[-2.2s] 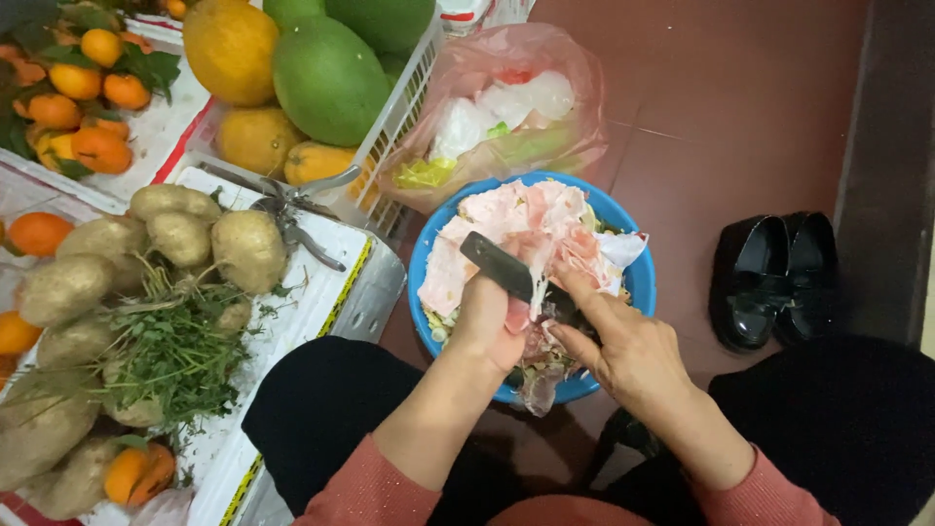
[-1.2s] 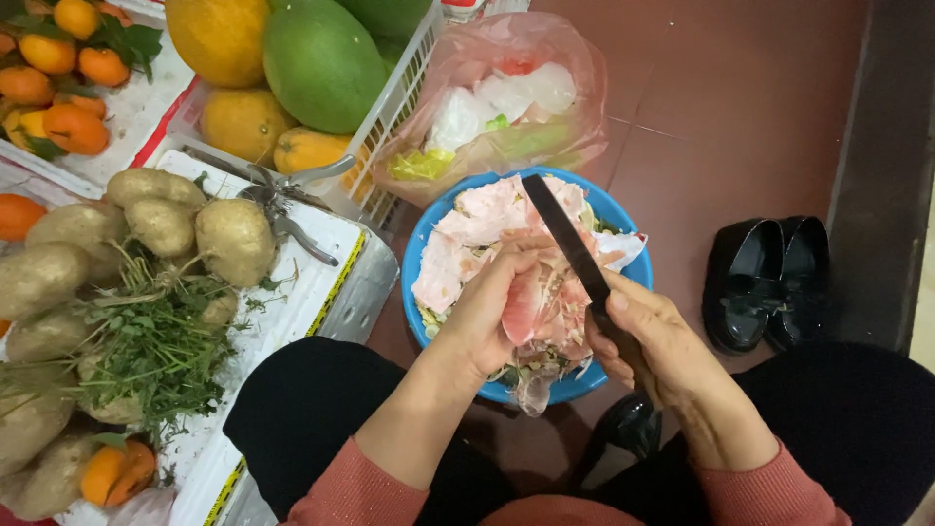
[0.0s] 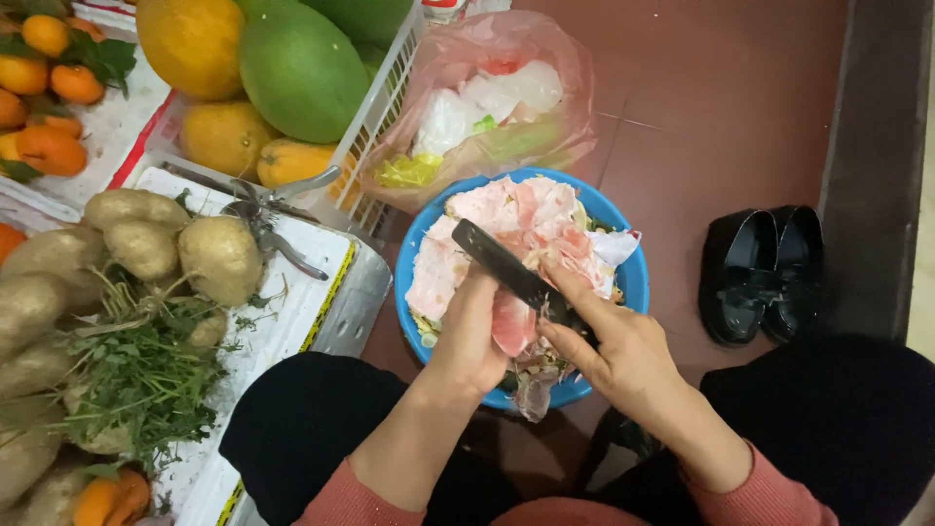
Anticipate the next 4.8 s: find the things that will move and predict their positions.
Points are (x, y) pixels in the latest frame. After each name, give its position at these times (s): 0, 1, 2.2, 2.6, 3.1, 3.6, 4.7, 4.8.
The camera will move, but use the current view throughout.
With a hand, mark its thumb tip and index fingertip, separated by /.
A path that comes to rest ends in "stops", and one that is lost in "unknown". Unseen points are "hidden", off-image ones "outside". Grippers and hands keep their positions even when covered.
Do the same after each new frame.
knife with dark blade and wooden handle: (538, 294) (578, 287) (546, 300) (559, 288) (584, 310) (605, 265) (554, 317) (554, 317)
pink pomelo segment: (514, 317) (518, 317) (513, 323) (519, 323) (509, 313) (528, 334) (518, 264) (520, 261)
left hand: (495, 259)/(522, 247) (516, 266)/(527, 262) (503, 265)/(516, 258) (517, 271)/(525, 263) (531, 271)/(533, 273) (531, 298)/(536, 305) (495, 242)/(508, 237) (522, 247)/(516, 234)
right hand: (548, 335)/(549, 266) (598, 290)/(560, 262) (553, 339)/(555, 276) (579, 315)/(560, 268) (605, 317)/(567, 263) (600, 273)/(584, 246) (545, 281)/(543, 279) (552, 276)/(548, 273)

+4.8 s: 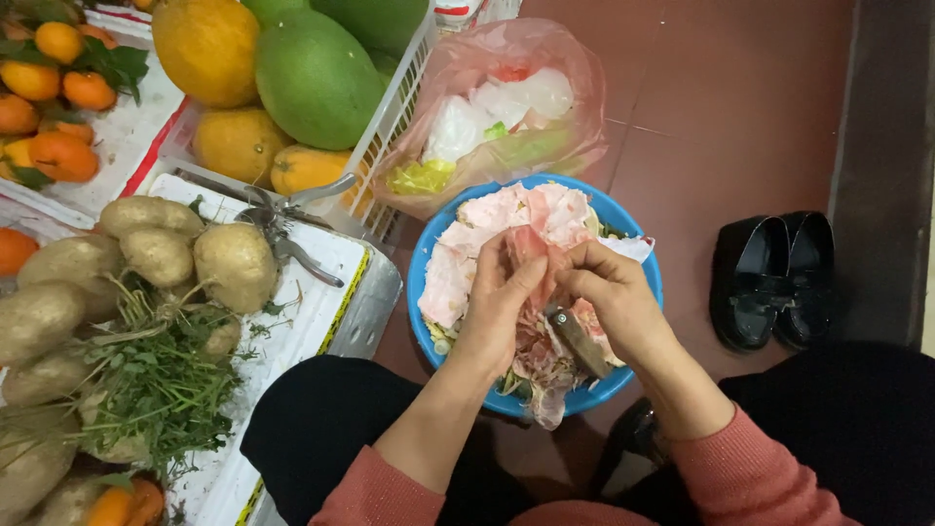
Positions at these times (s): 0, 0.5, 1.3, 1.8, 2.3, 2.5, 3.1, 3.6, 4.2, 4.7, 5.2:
pink pomelo segment: (529, 263) (525, 266) (529, 278) (540, 267) (492, 255) (507, 267) (508, 296) (522, 273) (524, 268) stops
left hand: (532, 250)/(525, 235) (540, 259)/(510, 236) (543, 277)/(528, 259) (551, 266)/(543, 235) (456, 222)/(470, 209) (487, 233)/(490, 215) (491, 251)/(521, 244) (506, 249)/(505, 245) (517, 255)/(502, 242) (527, 266)/(510, 244) (548, 296)/(522, 243)
right hand: (561, 279)/(557, 275) (556, 300)/(552, 296) (583, 265)/(582, 226) (563, 255)/(562, 257) (557, 279)/(558, 274) (529, 286)/(544, 241) (667, 207)/(675, 203) (546, 301)/(552, 277) (532, 312)/(541, 281) (546, 308)/(548, 284) (550, 301)/(554, 262)

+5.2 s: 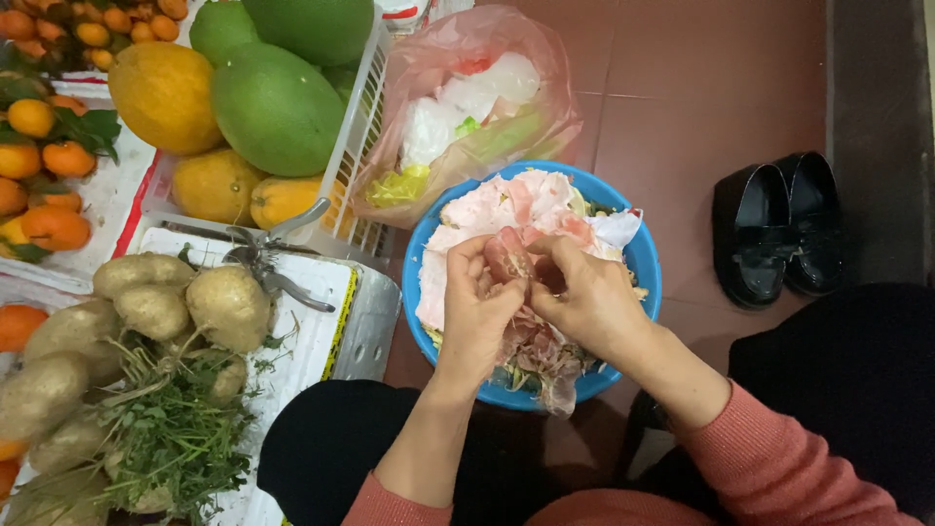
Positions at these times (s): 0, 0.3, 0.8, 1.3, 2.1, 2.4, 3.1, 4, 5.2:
pink pomelo segment: (508, 260) (509, 260) (516, 263) (522, 263) (543, 278) (538, 276) (535, 277) (535, 289) (525, 300)
left hand: (529, 289)/(496, 239) (530, 290)/(497, 239) (532, 293)/(504, 241) (537, 296)/(514, 244) (536, 295)/(517, 252) (535, 294)/(514, 249) (537, 305)/(517, 245) (534, 315)/(518, 249) (521, 328)/(508, 260)
right hand: (535, 293)/(534, 253) (536, 296)/(534, 252) (540, 298)/(533, 246) (538, 283)/(540, 240) (550, 250)/(549, 233) (552, 261)/(555, 245) (560, 267)/(552, 262) (560, 277)/(553, 274) (555, 294)/(545, 285)

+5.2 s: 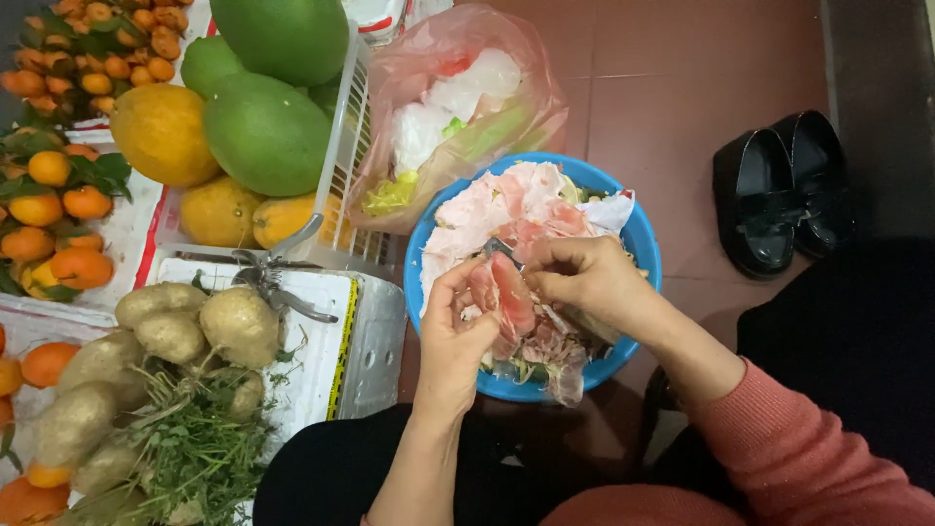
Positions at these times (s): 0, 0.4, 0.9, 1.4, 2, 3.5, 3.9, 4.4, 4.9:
pink pomelo segment: (504, 295) (505, 296) (504, 297) (500, 291) (497, 286) (489, 288) stops
left hand: (502, 323)/(483, 258) (505, 323)/(484, 260) (499, 323)/(480, 256) (496, 319)/(475, 259) (489, 315)/(469, 253) (483, 312)/(454, 256) (485, 314)/(456, 253) stops
right hand: (535, 286)/(525, 279) (536, 281)/(529, 279) (538, 286)/(527, 280) (546, 271)/(539, 267) (527, 295)/(528, 286) (541, 274)/(541, 267) (534, 284)/(523, 279) stops

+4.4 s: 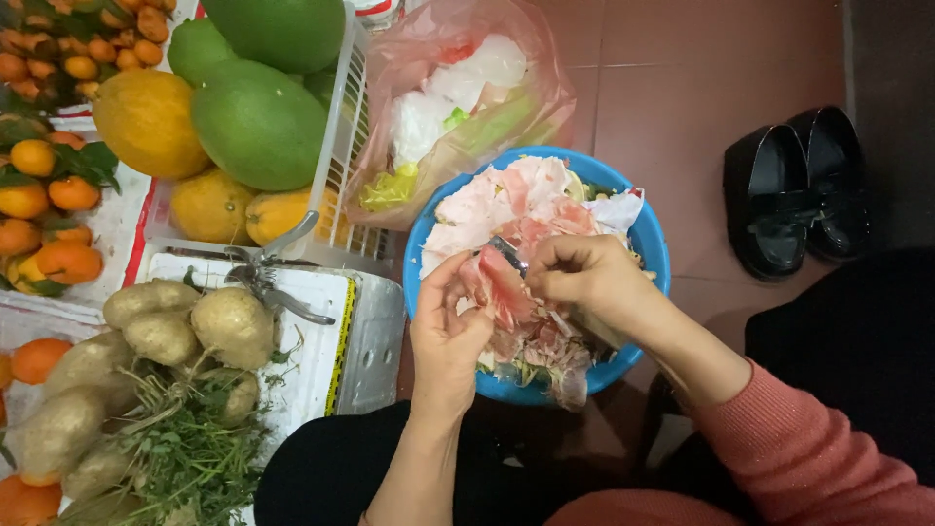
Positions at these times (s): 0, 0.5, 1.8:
right hand: (530, 284)/(530, 279) (529, 285)/(532, 276) (561, 269)/(562, 263)

